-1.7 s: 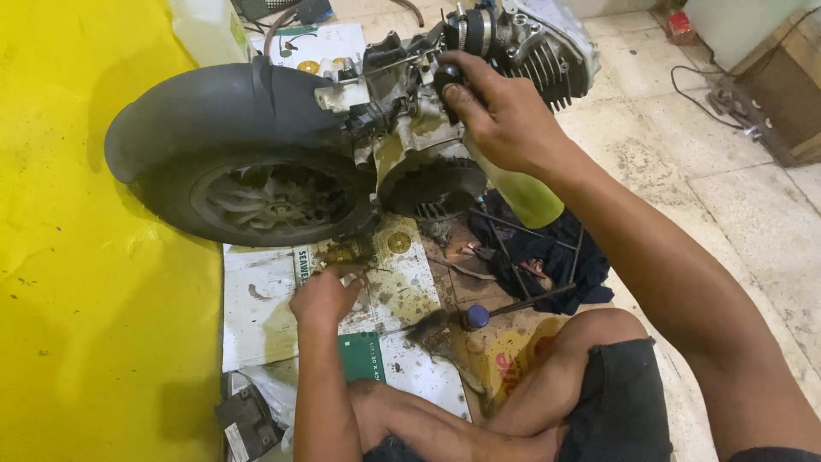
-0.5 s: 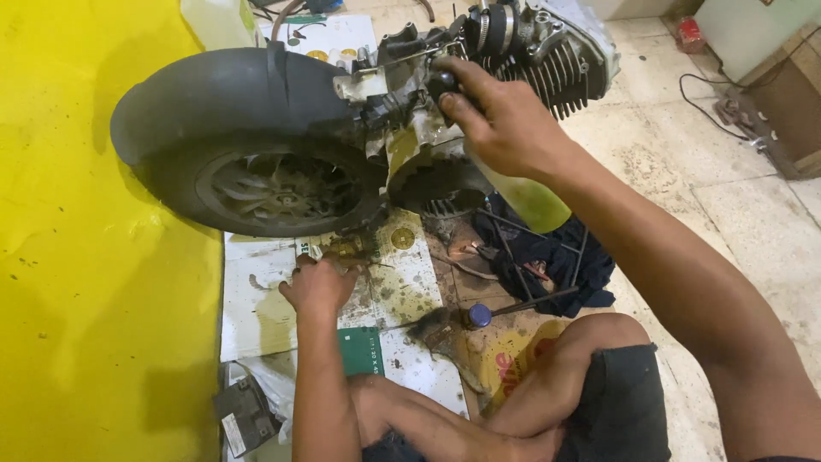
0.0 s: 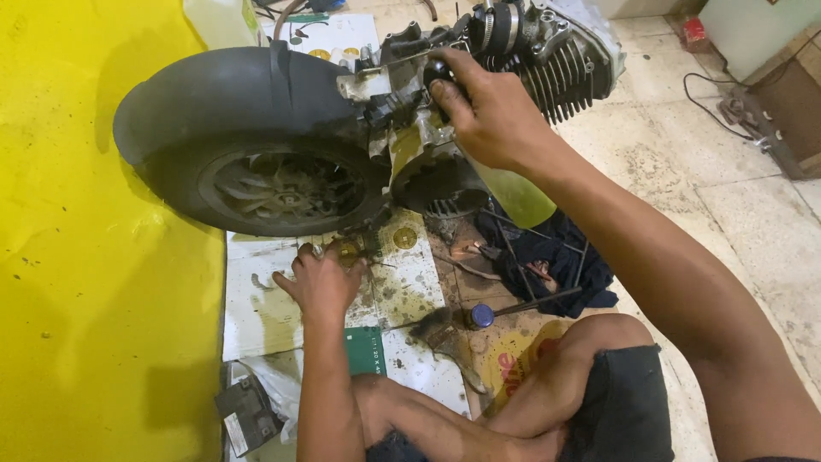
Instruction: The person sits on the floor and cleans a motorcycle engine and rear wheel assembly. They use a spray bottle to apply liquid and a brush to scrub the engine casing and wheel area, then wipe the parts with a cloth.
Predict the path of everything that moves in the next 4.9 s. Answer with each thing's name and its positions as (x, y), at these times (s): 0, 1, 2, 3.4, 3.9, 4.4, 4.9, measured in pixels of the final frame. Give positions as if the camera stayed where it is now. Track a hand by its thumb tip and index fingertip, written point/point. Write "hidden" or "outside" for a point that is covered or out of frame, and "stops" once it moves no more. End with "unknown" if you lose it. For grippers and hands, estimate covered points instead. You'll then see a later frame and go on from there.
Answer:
spray bottle with black nozzle and yellow-green liquid: (502, 175) (528, 185) (434, 252) (394, 283) stops
wooden-handled paintbrush: (450, 346) (450, 346) (450, 346) (551, 224) (426, 103) (475, 94) (410, 122)
left hand: (366, 262)/(336, 250) (400, 261)/(378, 250) (450, 286)/(425, 238) (404, 296)/(372, 277) (410, 294)/(372, 259) stops
right hand: (437, 94)/(428, 57) (495, 103)/(486, 66) (424, 230)/(419, 185) (537, 246)/(533, 219) (436, 145)/(454, 107) (465, 108)/(472, 87) (408, 143)/(419, 118)

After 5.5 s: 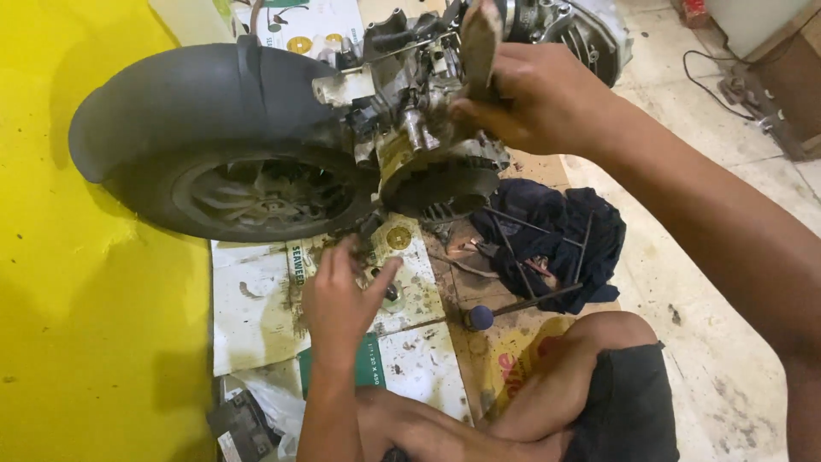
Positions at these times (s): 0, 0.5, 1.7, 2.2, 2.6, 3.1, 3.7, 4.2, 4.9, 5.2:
wooden-handled paintbrush: (475, 67) (443, 79) (465, 95) (482, 63) (338, 171) (328, 196) (336, 145) (341, 154) (329, 229) (337, 157)
left hand: (400, 263)/(359, 242) (198, 76)/(149, 57) (197, 82)/(158, 64) (199, 80)/(164, 62) (199, 82)/(163, 69) stops
right hand: (465, 111)/(480, 109) (430, 120)/(433, 107) (451, 116)/(453, 127) (480, 98)/(485, 90) (355, 169)/(370, 161) (350, 187)/(366, 178) (371, 148)/(395, 126) (365, 155)/(394, 141) (364, 199)/(350, 194) (370, 165)/(398, 150)

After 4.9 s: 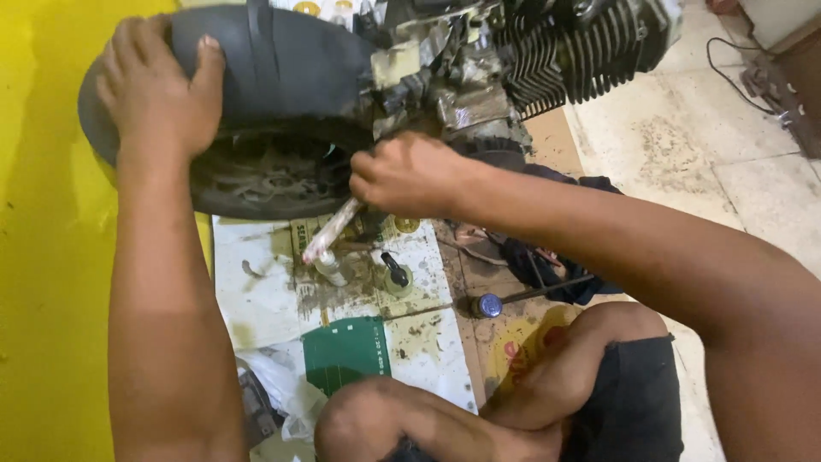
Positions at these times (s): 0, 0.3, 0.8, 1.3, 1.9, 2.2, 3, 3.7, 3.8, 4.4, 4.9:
wooden-handled paintbrush: (349, 213) (364, 135) (464, 75) (512, 58) (598, 20) (585, 50) (588, 30) (603, 90) (630, 102) (599, 143) (595, 159)
right hand: (383, 181)/(368, 175) (395, 145)/(425, 129) (476, 106)/(478, 94) (518, 83)/(531, 55) (542, 61)/(558, 52) (518, 74)/(518, 74) (488, 72)/(486, 66) (552, 123)/(567, 130) (561, 131)/(560, 110) (543, 142)/(548, 125) (512, 152)/(525, 131)

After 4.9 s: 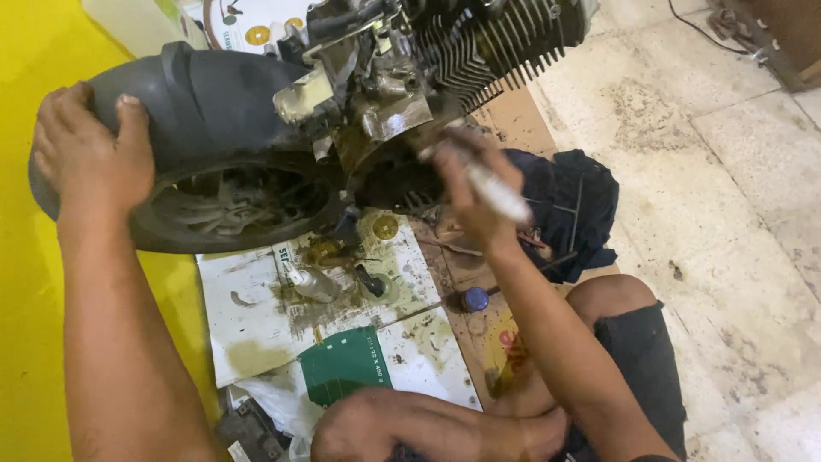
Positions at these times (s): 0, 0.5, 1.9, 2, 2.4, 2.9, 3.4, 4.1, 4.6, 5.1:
spray bottle with black nozzle and yellow-green liquid: (372, 284) (372, 284) (372, 284) (380, 285) (471, 224) (478, 183) (508, 167) (519, 156) (491, 149) (466, 165)
wooden-handled paintbrush: (471, 167) (445, 179) (475, 256) stops
right hand: (441, 155)/(449, 132) (409, 166)/(419, 145) (375, 320)/(373, 252) (370, 305)/(363, 258) (476, 186)/(464, 146) (460, 110)/(450, 89) (458, 97)/(465, 50) (461, 82)/(443, 30) (393, 83)/(376, 29) (375, 93)/(363, 36)

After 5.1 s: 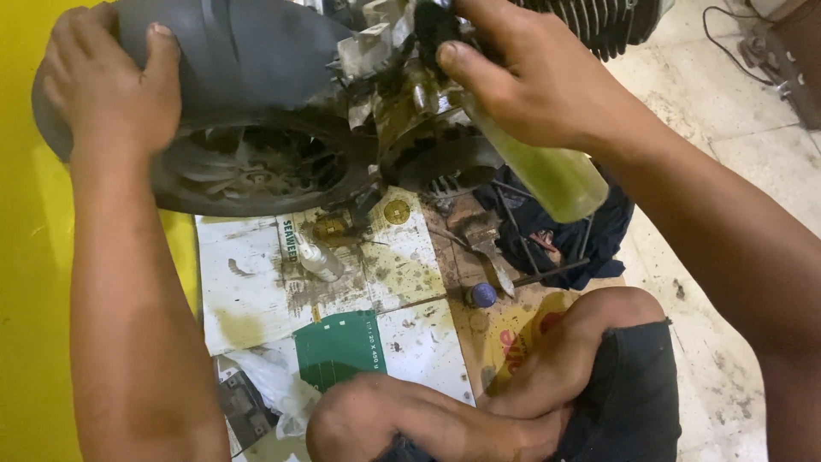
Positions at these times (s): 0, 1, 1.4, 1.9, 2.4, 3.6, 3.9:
spray bottle with black nozzle and yellow-green liquid: (529, 149) (522, 197) (507, 202) (475, 188) (539, 140) (559, 153) (561, 157)
left hand: (156, 33)/(110, 20) (157, 32)/(100, 10) (156, 31)/(82, 1) (157, 30)/outside (159, 30)/(84, 7) (156, 32)/(113, 22) (156, 34)/(114, 24)
right hand: (448, 54)/outside (413, 122)/(400, 47) (411, 111)/(400, 43) (379, 104)/(364, 46) (434, 61)/(440, 37) (508, 131)/(502, 84) (519, 118)/(505, 73)

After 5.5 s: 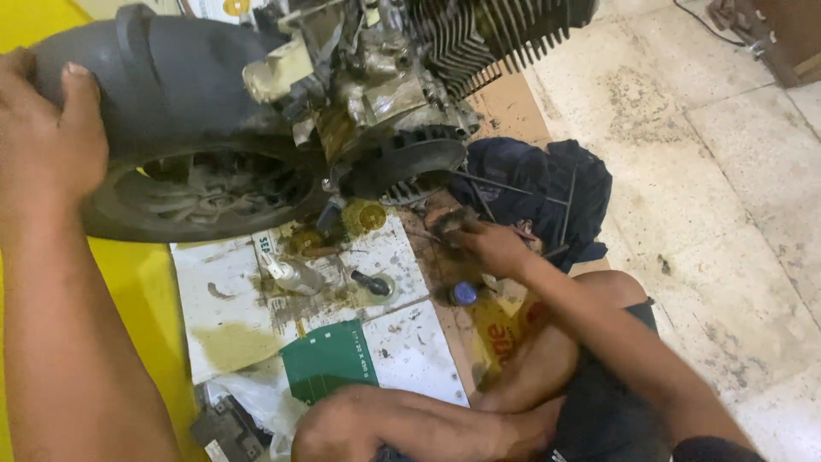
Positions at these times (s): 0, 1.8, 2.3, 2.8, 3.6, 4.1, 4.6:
wooden-handled paintbrush: (472, 244) (397, 202) (453, 131) (440, 85) (401, 53) (421, 73) (397, 119)
right hand: (470, 250)/(444, 242) (378, 192)/(382, 175) (436, 128)/(431, 114) (424, 88)/(404, 54) (375, 100)/(376, 97) (408, 102)/(401, 78) (376, 134)/(364, 106)

